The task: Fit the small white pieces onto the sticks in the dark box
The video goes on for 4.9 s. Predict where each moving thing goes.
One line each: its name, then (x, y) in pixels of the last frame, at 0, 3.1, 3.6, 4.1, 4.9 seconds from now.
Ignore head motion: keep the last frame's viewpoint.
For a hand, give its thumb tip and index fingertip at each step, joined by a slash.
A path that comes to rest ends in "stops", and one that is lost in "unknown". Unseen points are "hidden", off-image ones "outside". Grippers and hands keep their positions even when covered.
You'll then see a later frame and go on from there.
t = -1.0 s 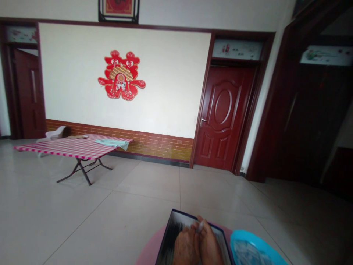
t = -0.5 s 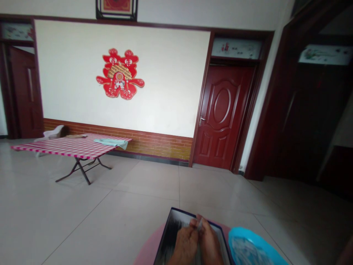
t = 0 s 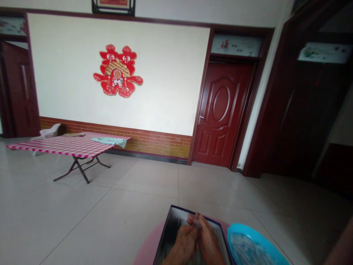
right hand: (200, 215)/(193, 217) (205, 215)/(201, 215) (206, 216)/(202, 215) (206, 219)/(206, 215) unknown

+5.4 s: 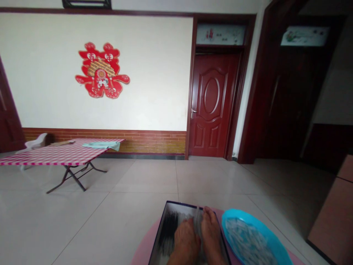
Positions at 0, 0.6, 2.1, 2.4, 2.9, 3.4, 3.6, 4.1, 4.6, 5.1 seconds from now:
translucent stick: (197, 218) (194, 215) (171, 211) (171, 211) (171, 209) (179, 211) (181, 212) (187, 220) (190, 219) (189, 214)
thin dark stick with pale tip: hidden hidden hidden hidden hidden hidden (185, 209) (202, 207) (204, 208) (195, 207)
left hand: (194, 235)/(191, 221) (190, 222)/(191, 220) (172, 200)/(174, 210) stops
right hand: (205, 211)/(202, 208) (196, 208)/(194, 206) (177, 251)/(169, 242) (177, 250)/(169, 241) (177, 226)/(172, 225) (188, 210)/(187, 210) (186, 213)/(187, 211) (197, 207)/(198, 205) (202, 207)/(201, 205) (195, 208)/(193, 204)

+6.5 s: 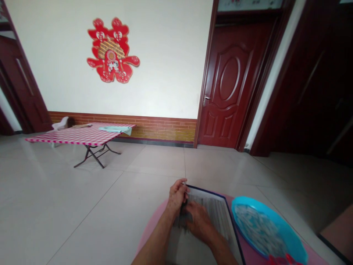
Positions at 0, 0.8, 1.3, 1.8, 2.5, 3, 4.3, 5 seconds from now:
translucent stick: (183, 194) (189, 198) (193, 198) (193, 200) (197, 198) (199, 199) (187, 199) (190, 199)
left hand: (188, 183)/(187, 181) (195, 189)/(194, 188) (199, 192)/(197, 192) (200, 196)/(200, 193) (202, 197)/(202, 194) (203, 197)/(205, 200) (194, 189)/(193, 185) (194, 195)/(192, 185)
right hand: (189, 220)/(182, 213) (211, 197)/(206, 194) (265, 232)/(254, 227) (257, 231)/(251, 227) (209, 187)/(208, 189) (207, 191)/(204, 191) (254, 222)/(245, 217) outside

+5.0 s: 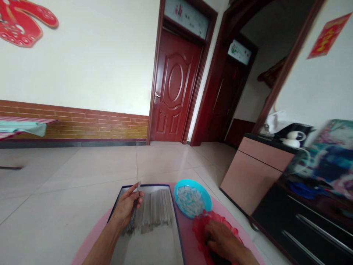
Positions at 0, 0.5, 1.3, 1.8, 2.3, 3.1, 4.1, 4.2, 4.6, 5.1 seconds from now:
translucent stick: (136, 199) (137, 197) (144, 192) (144, 192) (144, 193) (144, 193) hidden hidden hidden hidden
left hand: (140, 193)/(139, 183) (142, 190)/(141, 182) (146, 190)/(148, 185) (148, 190)/(149, 186) (145, 193)/(148, 191) (141, 193)/(145, 187) (143, 194)/(147, 189) stops

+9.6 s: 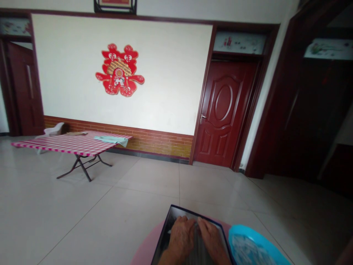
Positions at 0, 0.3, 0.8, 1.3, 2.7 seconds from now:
bunch of translucent sticks: (199, 244) (199, 244) (199, 238) (196, 241) (181, 230)
left hand: (190, 226)/(196, 222) (191, 220)/(196, 213) (191, 217)/(192, 214) (198, 222)/(200, 215) (181, 202)/(185, 207)
right hand: (200, 218)/(195, 226) (204, 218)/(203, 222) (209, 212)/(206, 226) (203, 214)/(198, 223) (191, 220)/(186, 241)

